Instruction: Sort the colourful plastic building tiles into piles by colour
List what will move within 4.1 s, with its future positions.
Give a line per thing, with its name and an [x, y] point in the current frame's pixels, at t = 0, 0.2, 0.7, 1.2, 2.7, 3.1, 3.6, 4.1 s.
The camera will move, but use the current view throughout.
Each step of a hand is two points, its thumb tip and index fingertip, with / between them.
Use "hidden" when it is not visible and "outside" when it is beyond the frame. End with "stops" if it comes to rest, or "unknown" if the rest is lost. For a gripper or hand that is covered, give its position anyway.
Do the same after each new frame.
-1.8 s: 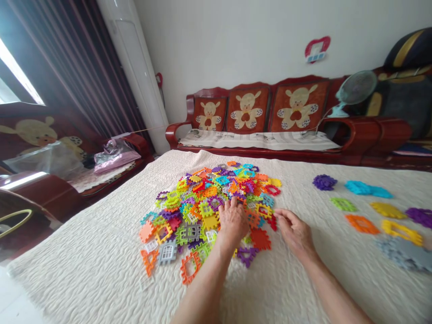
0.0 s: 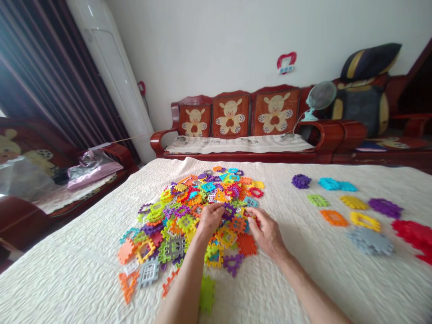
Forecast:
purple window-grid tile: [228, 212] [237, 217] [250, 213] [249, 212] [241, 216] [243, 216] [252, 214] [268, 210]
purple open-frame tile: hidden hidden hidden [211, 203] [237, 215] [240, 217] [241, 214] [246, 213]
left hand: [225, 207]/[228, 206] [234, 210]/[236, 212] [187, 212]/[187, 203] [211, 203]/[214, 198] [237, 225]/[241, 209] [237, 221]/[242, 217] [239, 219]/[239, 215] [243, 219]/[241, 215]
right hand: [251, 217]/[246, 210] [243, 219]/[240, 209] [252, 213]/[252, 208] [252, 213]/[251, 207] [245, 221]/[241, 207] [248, 217]/[243, 205] [260, 209]/[253, 203] [271, 204]/[268, 198]

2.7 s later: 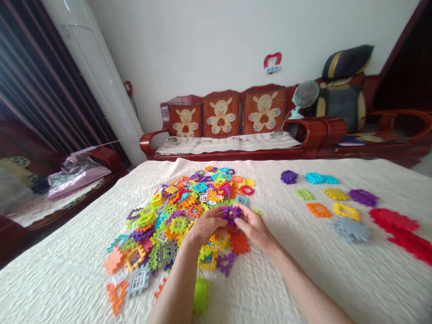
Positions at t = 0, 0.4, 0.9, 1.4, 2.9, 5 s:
purple window-grid tile: [233, 214] [235, 214] [243, 212] [258, 207] [270, 237] [266, 243]
purple open-frame tile: [227, 214] [231, 216] [231, 213] [236, 211] [264, 230] [396, 194]
left hand: [227, 224]/[231, 208] [228, 220]/[232, 215] [230, 218]/[229, 214] [234, 218]/[232, 213] [265, 238]/[260, 231] unknown
right hand: [235, 220]/[231, 206] [238, 215]/[233, 203] [248, 206]/[243, 200] [259, 201]/[257, 195] [288, 236]/[279, 227] [392, 194]/[395, 196]

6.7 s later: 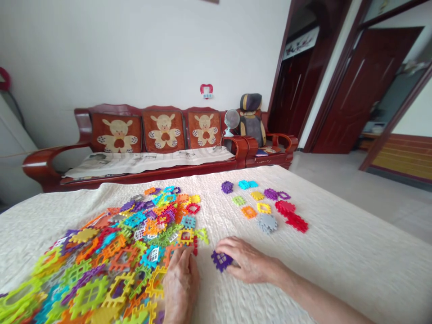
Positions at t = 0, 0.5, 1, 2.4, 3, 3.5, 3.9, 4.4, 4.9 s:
purple window-grid tile: [221, 258] [220, 193] [217, 192] stops
left hand: [188, 256]/[194, 249] [187, 255]/[195, 250] [189, 257]/[196, 249] [185, 260]/[193, 248] [185, 261]/[187, 244] [177, 263]/[182, 245] stops
right hand: [233, 269]/[216, 257] [221, 197]/[217, 189] [220, 195]/[216, 192] [198, 216]/[191, 211] [191, 225]/[185, 220] [194, 229]/[187, 221] [199, 228]/[189, 217] [199, 225]/[192, 215] [199, 226]/[192, 214]

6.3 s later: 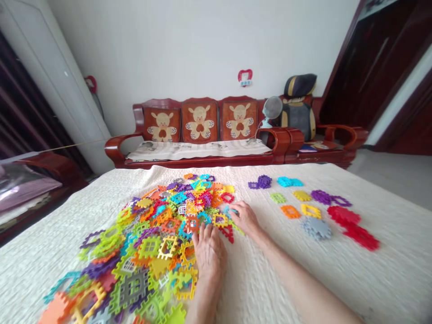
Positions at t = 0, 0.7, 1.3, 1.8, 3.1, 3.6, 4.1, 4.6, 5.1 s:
bright blue square tile: [178, 198] [178, 198] [178, 198] [195, 185] [298, 178] stops
left hand: [215, 236]/[219, 229] [194, 229]/[189, 214] [188, 232]/[183, 218] [191, 227]/[182, 219] unknown
right hand: [232, 211]/[228, 210] [205, 216]/[196, 210] [186, 202]/[179, 194] [198, 189]/[194, 185] [298, 185]/[299, 178] [296, 175]/[300, 173] [280, 180]/[280, 177] [260, 232]/[254, 222] [263, 241]/[256, 234]

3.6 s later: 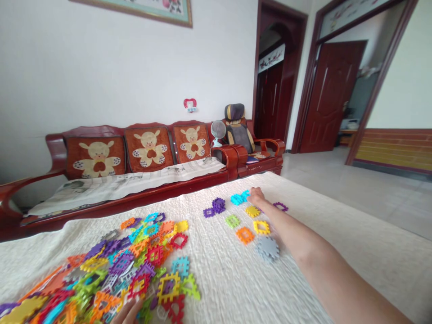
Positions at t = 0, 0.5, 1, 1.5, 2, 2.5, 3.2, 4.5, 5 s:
right hand: [245, 191]/[247, 188] [229, 203]/[229, 199] [217, 281]/[208, 269] [220, 296]/[211, 290] [218, 298]/[209, 291] [218, 297]/[208, 292] [216, 297]/[208, 292] [218, 297]/[208, 294] [217, 295]/[207, 290]

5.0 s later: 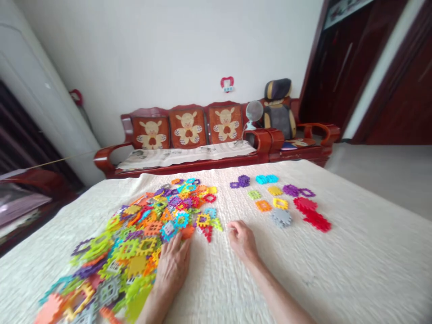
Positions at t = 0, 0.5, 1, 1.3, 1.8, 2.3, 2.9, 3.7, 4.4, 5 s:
left hand: [184, 249]/[189, 241] [188, 254]/[198, 253] [170, 242]/[165, 229] [183, 247]/[184, 233] [173, 243]/[175, 246] [161, 213]/[164, 206] [162, 221]/[167, 220] [170, 237]/[181, 236] [197, 273]/[203, 255] [167, 294]/[178, 269]

